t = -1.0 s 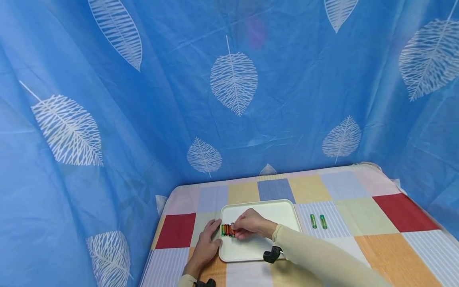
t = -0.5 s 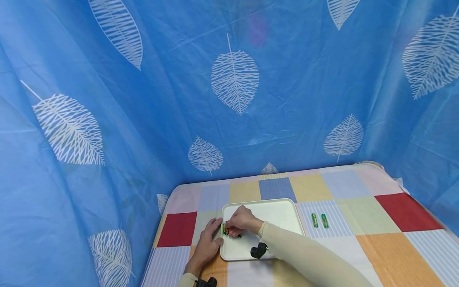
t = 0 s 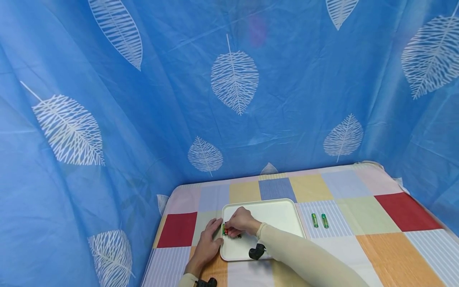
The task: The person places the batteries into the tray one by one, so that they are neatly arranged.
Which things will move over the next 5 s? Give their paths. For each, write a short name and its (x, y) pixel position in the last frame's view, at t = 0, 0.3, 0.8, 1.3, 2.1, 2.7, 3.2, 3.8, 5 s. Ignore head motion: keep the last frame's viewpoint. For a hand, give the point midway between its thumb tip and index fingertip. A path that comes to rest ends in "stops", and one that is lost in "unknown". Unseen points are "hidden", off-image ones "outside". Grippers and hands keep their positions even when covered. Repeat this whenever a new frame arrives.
right hand: (226, 230) (227, 230) (229, 225) (243, 217) (280, 210) (319, 202) (339, 204) (333, 216) (330, 222)

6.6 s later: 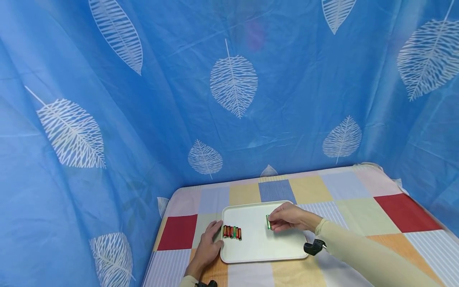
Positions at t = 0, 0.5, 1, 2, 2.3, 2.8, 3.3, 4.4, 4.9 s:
green AA battery: (269, 222) (249, 233) (244, 235) stops
right hand: (270, 222) (249, 233) (245, 234) (258, 230) (267, 228) (289, 220) (314, 215) (321, 218) (317, 223)

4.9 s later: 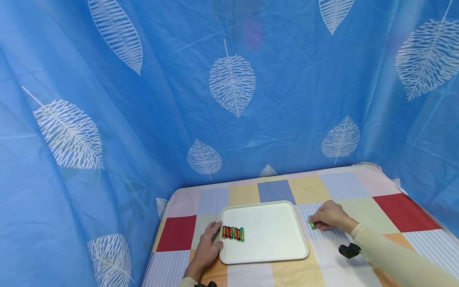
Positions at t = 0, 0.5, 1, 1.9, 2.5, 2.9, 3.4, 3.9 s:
green AA battery: (312, 222) (308, 219) (273, 214) (231, 229) (227, 232) stops
right hand: (316, 223) (311, 219) (274, 214) (231, 228) (230, 231) (230, 230) (236, 222) (259, 210)

